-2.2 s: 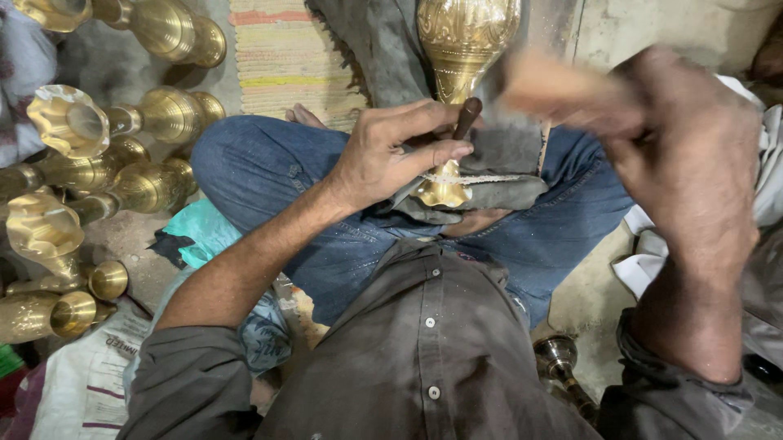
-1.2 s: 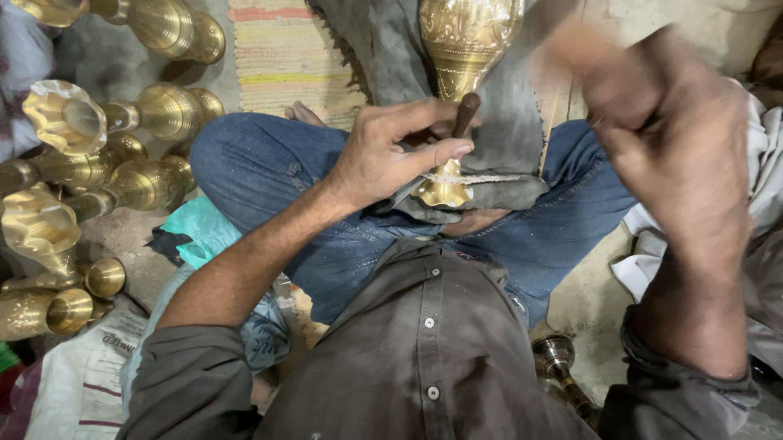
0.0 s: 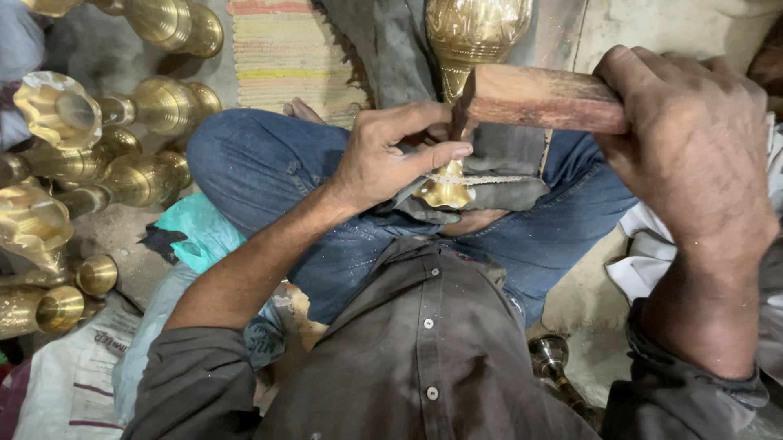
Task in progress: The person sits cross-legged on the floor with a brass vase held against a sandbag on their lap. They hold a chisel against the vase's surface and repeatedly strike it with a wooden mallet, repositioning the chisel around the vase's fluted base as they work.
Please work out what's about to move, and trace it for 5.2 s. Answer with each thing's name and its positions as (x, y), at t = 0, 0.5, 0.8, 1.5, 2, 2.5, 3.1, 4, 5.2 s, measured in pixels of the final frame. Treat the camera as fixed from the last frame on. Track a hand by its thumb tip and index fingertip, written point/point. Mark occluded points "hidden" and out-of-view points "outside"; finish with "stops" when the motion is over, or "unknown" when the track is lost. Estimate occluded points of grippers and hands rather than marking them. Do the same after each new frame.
wooden mallet: (548, 99) (544, 92) (545, 87) (545, 93) (447, 219) (456, 192) (567, 126) (592, 45) (586, 74)
dark metal chisel: (460, 126) (458, 123) (454, 122) (454, 121) (343, 113) (383, 132) (418, 128) (483, 114) (483, 113)
engraved brass vase: (472, 49) (472, 49) (472, 49) (472, 49) (472, 49) (473, 30) (481, 47) stops
left hand: (458, 153)/(462, 118) (458, 149)/(456, 113) (455, 152)/(458, 119) (458, 149)/(457, 119) (369, 128)/(361, 106) (400, 149)/(393, 127) (442, 149)/(430, 120) (489, 142)/(479, 102) (487, 143)/(480, 101)
right hand: (598, 112)/(626, 84) (595, 108)/(619, 75) (597, 110)/(621, 83) (591, 110)/(619, 73) (481, 226)/(498, 191) (475, 209)/(479, 181) (541, 169)/(572, 142) (585, 91)/(617, 58) (613, 105)/(644, 83)

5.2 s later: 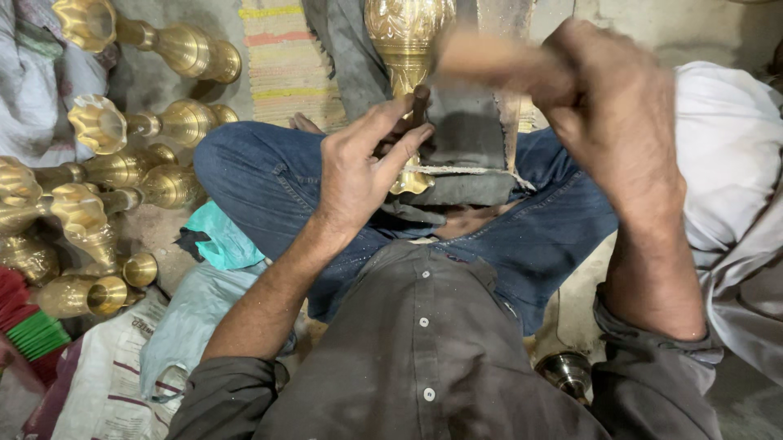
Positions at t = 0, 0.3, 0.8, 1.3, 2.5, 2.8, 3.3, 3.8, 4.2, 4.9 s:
wooden mallet: (508, 65) (490, 69) (487, 78) (487, 80) (482, 82) (491, 56) (506, 36) (481, 59) (497, 34) (503, 37)
dark metal chisel: (418, 108) (417, 110) (416, 116) (417, 122) (412, 124) (412, 110) stops
left hand: (426, 135)/(413, 97) (424, 138)/(409, 105) (424, 137)/(411, 106) (425, 139)/(411, 109) (421, 142)/(409, 112) stops
right hand: (542, 92)/(559, 67) (531, 95)/(549, 63) (527, 86)/(543, 60) (530, 92)/(541, 55) (523, 89)/(537, 57) (539, 91)/(547, 51) (520, 88)/(537, 57) (518, 91)/(530, 62) (525, 87)/(543, 57) (523, 85)/(537, 66)

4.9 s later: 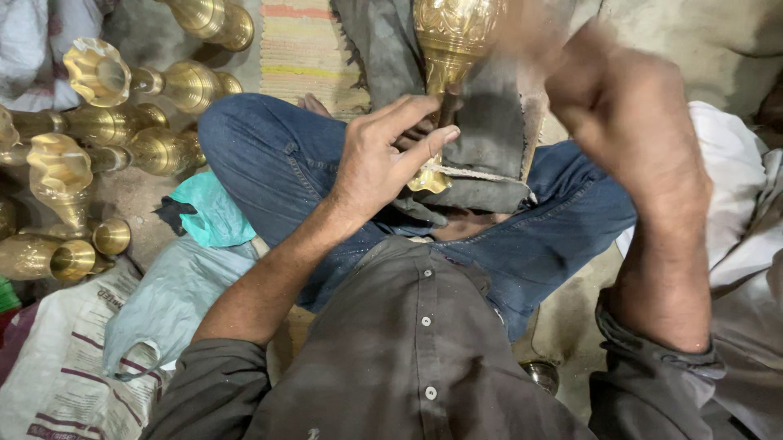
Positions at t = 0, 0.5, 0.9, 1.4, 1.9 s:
wooden mallet: (548, 46) (559, 44) (557, 38) (556, 33) (509, 78)
right hand: (559, 97)/(578, 80) (564, 90)/(580, 64) (550, 94)/(577, 69) (545, 83)/(576, 54) (553, 90)/(570, 61)

